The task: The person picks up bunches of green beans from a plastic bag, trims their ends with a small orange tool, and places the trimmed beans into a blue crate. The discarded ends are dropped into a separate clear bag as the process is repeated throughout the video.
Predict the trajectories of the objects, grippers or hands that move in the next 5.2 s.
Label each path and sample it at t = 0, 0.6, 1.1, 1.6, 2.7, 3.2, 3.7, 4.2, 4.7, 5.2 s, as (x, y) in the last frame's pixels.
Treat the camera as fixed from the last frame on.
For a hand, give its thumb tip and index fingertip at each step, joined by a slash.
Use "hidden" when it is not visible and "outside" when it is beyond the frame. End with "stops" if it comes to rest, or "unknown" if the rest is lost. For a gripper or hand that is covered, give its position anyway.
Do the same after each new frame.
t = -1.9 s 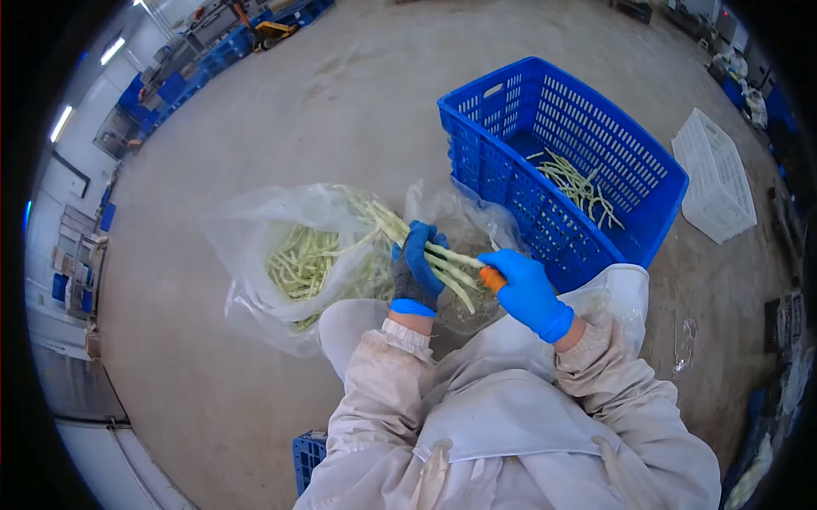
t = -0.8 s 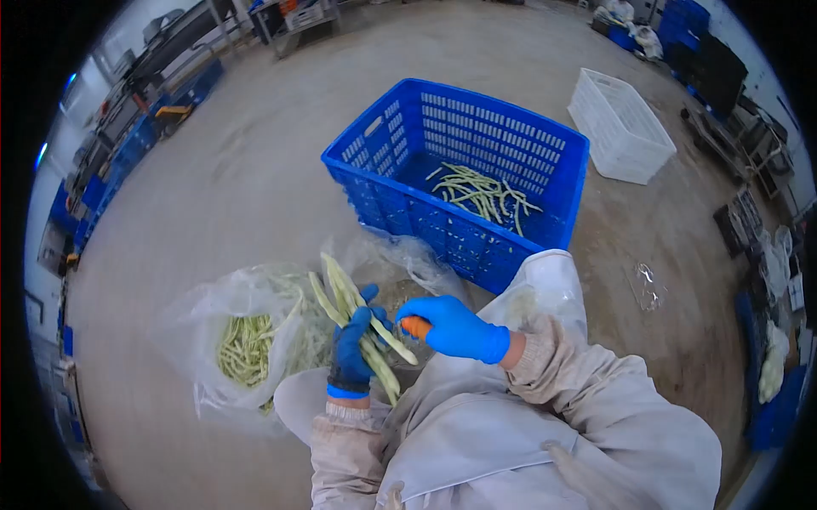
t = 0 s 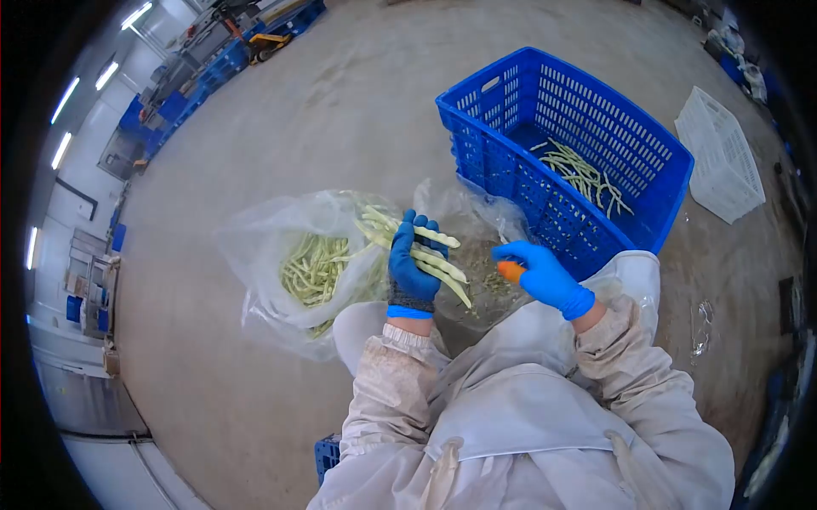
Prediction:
small orange-handled knife: (509, 270) (500, 284) (520, 262) (528, 281) (520, 244) (491, 294) (502, 272) (513, 247) (543, 250) (497, 292)
bunch of green beans: (414, 250) (427, 250) (460, 258) (421, 250) (446, 260) (434, 256) (448, 261) (464, 271) (435, 262) (417, 248)
left hand: (405, 225)/(412, 212) (418, 229)/(427, 210) (456, 239)/(477, 218) (404, 226)/(414, 201) (456, 248)/(470, 237) (420, 233)/(430, 220) (438, 238)/(453, 221) (470, 262)/(484, 242) (439, 246)/(439, 228) (414, 231)/(400, 224)
right hand: (506, 267)/(499, 256) (490, 276)/(480, 277) (511, 263)/(505, 257) (524, 269)/(520, 255) (522, 244)/(521, 238) (485, 291)/(481, 277) (495, 272)/(489, 263) (514, 242)/(511, 233) (546, 233)/(539, 214) (488, 289)/(482, 287)

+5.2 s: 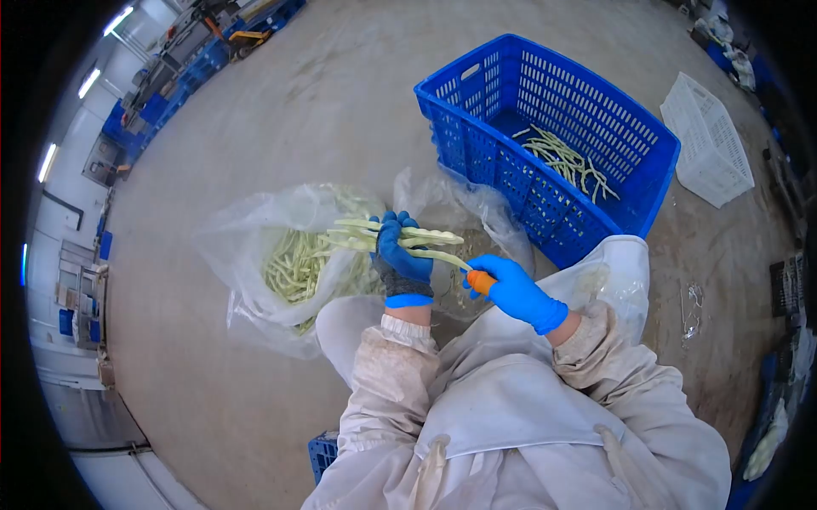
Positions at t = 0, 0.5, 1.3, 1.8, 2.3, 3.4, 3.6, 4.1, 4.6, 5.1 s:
small orange-handled knife: (480, 280) (524, 247) (505, 296) (506, 294) (493, 295) (488, 295) (486, 293) (486, 292) (480, 290) (486, 288)
bunch of green beans: (397, 238) (383, 221) hidden hidden hidden hidden hidden hidden hidden hidden
bunch of green beans: hidden hidden hidden hidden hidden hidden hidden (277, 261) (251, 268) (197, 253)
left hand: (393, 222)/(378, 215) (380, 202)/(360, 188) (293, 254)/(282, 244) (285, 262)/(282, 259) (320, 267)/(317, 255) (297, 259)/(268, 271) (297, 267)/(272, 268) (280, 254)/(271, 248) (240, 255)/(244, 254) (177, 249)/(177, 232)
right hand: (471, 279)/(465, 276) (510, 255)/(506, 246) (500, 296)/(498, 287) (501, 294)/(500, 288) (488, 295)/(487, 290) (483, 295)/(483, 291) (481, 294)/(481, 291) (480, 293)/(480, 288) (476, 292)/(473, 287) (481, 286)/(475, 280)

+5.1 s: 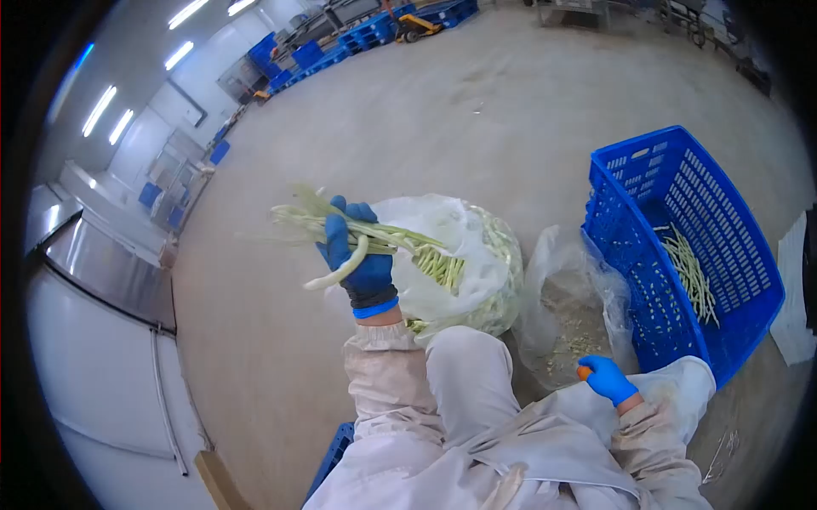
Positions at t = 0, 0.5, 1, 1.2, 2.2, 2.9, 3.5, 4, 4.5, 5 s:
small orange-handled knife: (585, 372) (612, 361) (637, 349) (638, 358) (649, 328) (621, 346) (663, 324) (642, 330) (616, 385) (620, 327)
bunch of green beans: (354, 235) (543, 286) (539, 299) (535, 299) (572, 314) (552, 303) (590, 331) (587, 336) (567, 319) (580, 321)
left hand: (333, 221)/(339, 204) (526, 259)/(538, 250) (525, 272)/(533, 265) (521, 271)/(530, 265) (575, 296)/(591, 292) (557, 287)/(560, 283) (604, 339)/(611, 315) (599, 349)/(606, 311) (578, 321)/(578, 293) (586, 335)/(582, 290)
right hand: (582, 369)/(579, 361) (612, 356)/(613, 333) (634, 346)/(632, 336) (648, 339)/(651, 322) (645, 319)/(647, 303) (615, 342)/(610, 334) (665, 321)/(667, 303) (644, 333)/(632, 315) (609, 384)/(598, 384) (621, 327)/(616, 304)

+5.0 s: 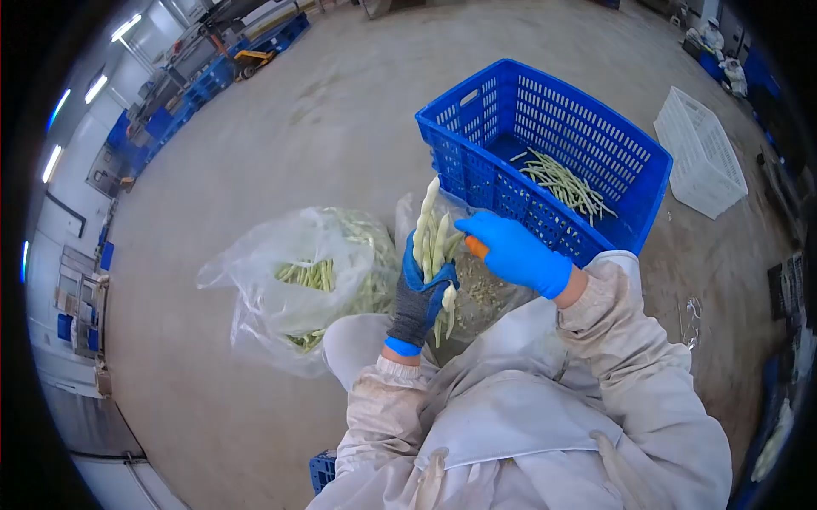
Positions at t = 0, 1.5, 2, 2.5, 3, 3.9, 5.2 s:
small orange-handled knife: (475, 246) (486, 237) (512, 207) (504, 227) (494, 249) (497, 242) (555, 213)
bunch of green beans: (435, 259) (443, 274) (439, 277) (438, 282) (414, 277) (433, 275) (477, 265)
left hand: (447, 268)/(425, 231) (453, 292)/(445, 251) (451, 293)/(455, 255) (450, 299)/(460, 262) (416, 294)/(440, 240) (425, 293)/(452, 242) (488, 284)/(496, 256)
right hand: (476, 246)/(460, 227) (477, 236)/(458, 228) (501, 204)/(491, 200) (491, 243)/(472, 236) (488, 243)/(473, 220) (478, 243)/(467, 238) (546, 209)/(540, 182)

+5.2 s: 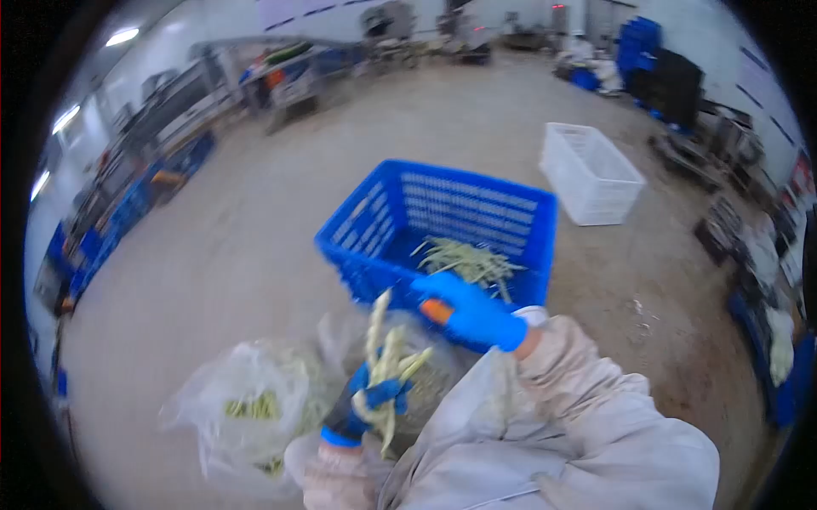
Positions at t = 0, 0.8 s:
small orange-handled knife: (435, 310) (439, 340)
bunch of green beans: (384, 372) (392, 390)
right hand: (427, 310)/(416, 289) (436, 339)/(429, 336)

